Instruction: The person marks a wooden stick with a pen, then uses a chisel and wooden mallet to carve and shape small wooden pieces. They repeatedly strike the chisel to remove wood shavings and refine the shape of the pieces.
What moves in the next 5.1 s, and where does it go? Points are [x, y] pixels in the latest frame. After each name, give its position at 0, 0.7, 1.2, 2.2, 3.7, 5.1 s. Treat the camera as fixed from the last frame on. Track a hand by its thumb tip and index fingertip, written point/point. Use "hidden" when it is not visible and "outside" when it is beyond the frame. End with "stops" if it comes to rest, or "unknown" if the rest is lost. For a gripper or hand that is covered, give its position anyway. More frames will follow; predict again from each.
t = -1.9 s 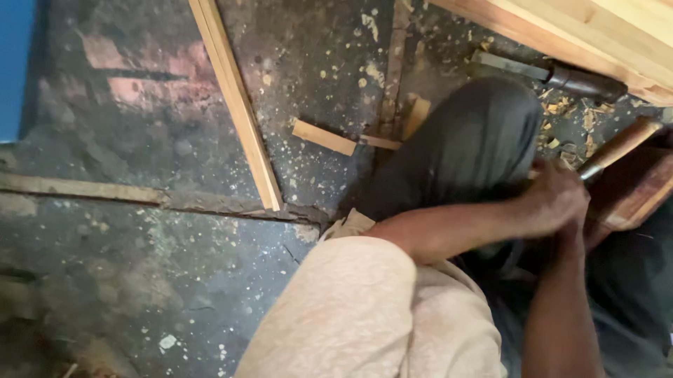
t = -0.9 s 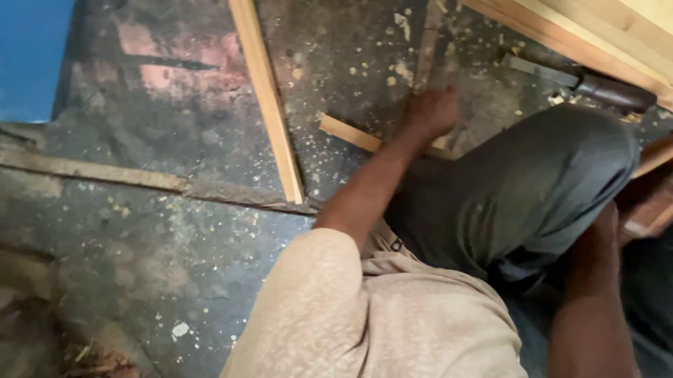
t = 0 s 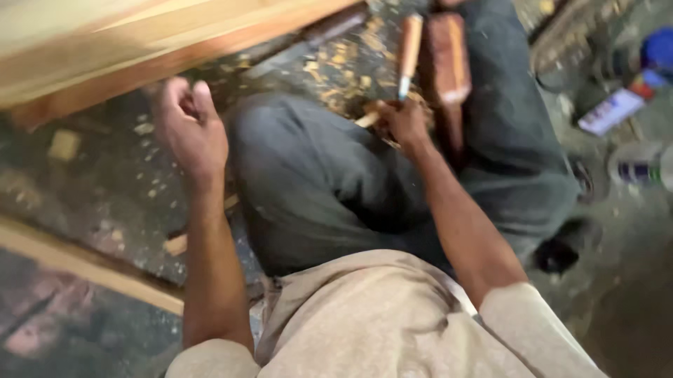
chisel with light wooden handle: [408, 63] [427, 49] [420, 51] [419, 63] hidden [459, 149]
short notched wooden stick: [368, 120] hidden hidden hidden hidden [390, 144]
left hand: [206, 90]/[197, 95] [456, 60]/[441, 55] [450, 63]/[435, 58] [443, 81]/[436, 74] [417, 117]/[421, 97] [519, 182]/[517, 172]
right hand: [387, 106]/[396, 112] [463, 104]/[490, 80] [459, 105]/[477, 87] [482, 36]/[486, 44] [389, 30]/[421, 25] [420, 145]/[439, 127]

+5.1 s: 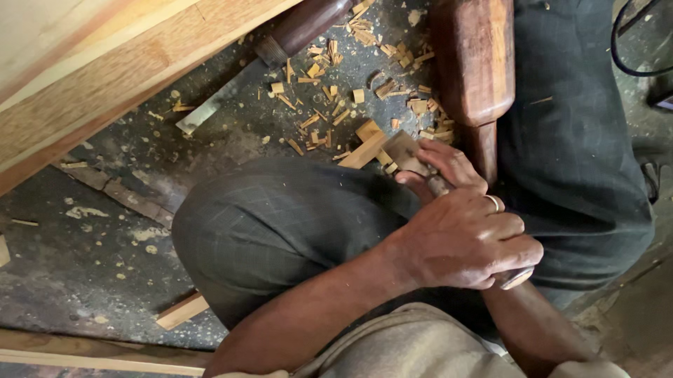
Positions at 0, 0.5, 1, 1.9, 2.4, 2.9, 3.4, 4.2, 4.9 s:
chisel with light wooden handle: [447, 195] [450, 194] [449, 192] [448, 192] [445, 191] [451, 202] [461, 200] [436, 171] [407, 135]
left hand: [520, 262]/[519, 250] [520, 260]/[520, 251] [521, 257]/[525, 249] [519, 254]/[525, 245] [518, 254]/[521, 247] [499, 255]/[525, 241] [473, 226]/[501, 203] [374, 120]/[400, 92] [412, 130]/[402, 111]
right hand: [397, 175]/[422, 150] [399, 177]/[423, 150] [400, 180]/[422, 149] [399, 180]/[420, 151] [398, 180]/[419, 150] [415, 171]/[433, 142] [581, 253]/[602, 197] [394, 229]/[443, 136] [505, 226]/[540, 128]

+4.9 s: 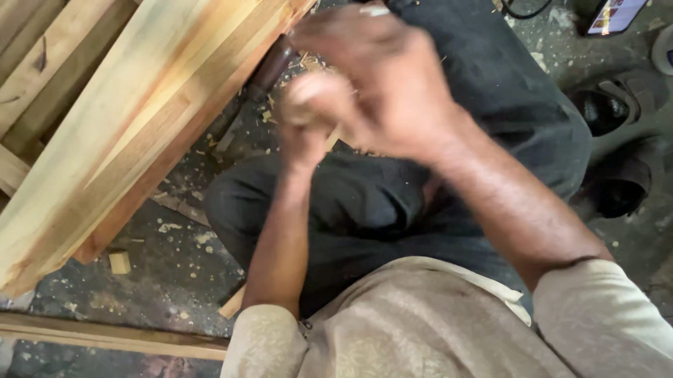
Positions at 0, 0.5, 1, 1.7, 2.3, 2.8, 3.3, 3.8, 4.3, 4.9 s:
chisel with light wooden handle: [303, 103] [359, 88] [377, 105] hidden hidden [353, 75] [346, 94] [356, 88] [358, 63] [382, 71]
short notched wooden stick: [332, 139] [330, 122] [339, 104] [395, 122] [388, 127] [307, 103] [313, 132] [329, 137] [328, 122] [324, 97]
left hand: [298, 97]/[294, 89] [339, 139]/[319, 119] [348, 71]/[348, 75] [414, 72]/[412, 93] [405, 77]/[409, 101] [312, 84]/[299, 93] [317, 117]/[304, 125] [329, 125]/[307, 131] [395, 61]/[369, 58] [409, 83]/[389, 74]
right hand: [300, 112]/[308, 56] [379, 118]/[386, 95] [394, 106]/[397, 60] [431, 104]/[435, 56] [428, 113]/[433, 67] [377, 96]/[377, 83] [366, 114]/[370, 106] [369, 107]/[379, 94] [387, 84]/[389, 60] [403, 78]/[409, 60]

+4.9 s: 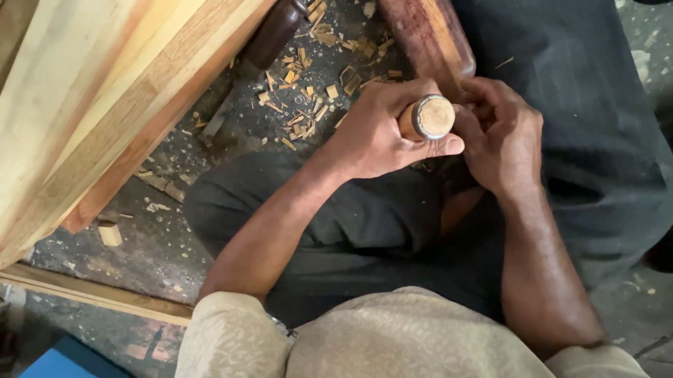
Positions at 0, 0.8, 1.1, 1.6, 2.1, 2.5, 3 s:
chisel with light wooden handle: [425, 120] [423, 125] [424, 130] [425, 130] [429, 135] [414, 131] [364, 146]
left hand: [462, 150]/[434, 124] [459, 152]/[433, 128] [461, 157]/[434, 131] [461, 157]/[433, 134] [461, 160]/[433, 137] [446, 156]/[424, 134] [400, 155]/[379, 145]
right hand: [454, 109]/[467, 83] [462, 102]/[478, 82] [461, 102]/[478, 81] [461, 103]/[480, 82] [461, 110]/[488, 75] [448, 111]/[493, 50] [458, 261]/[472, 229]

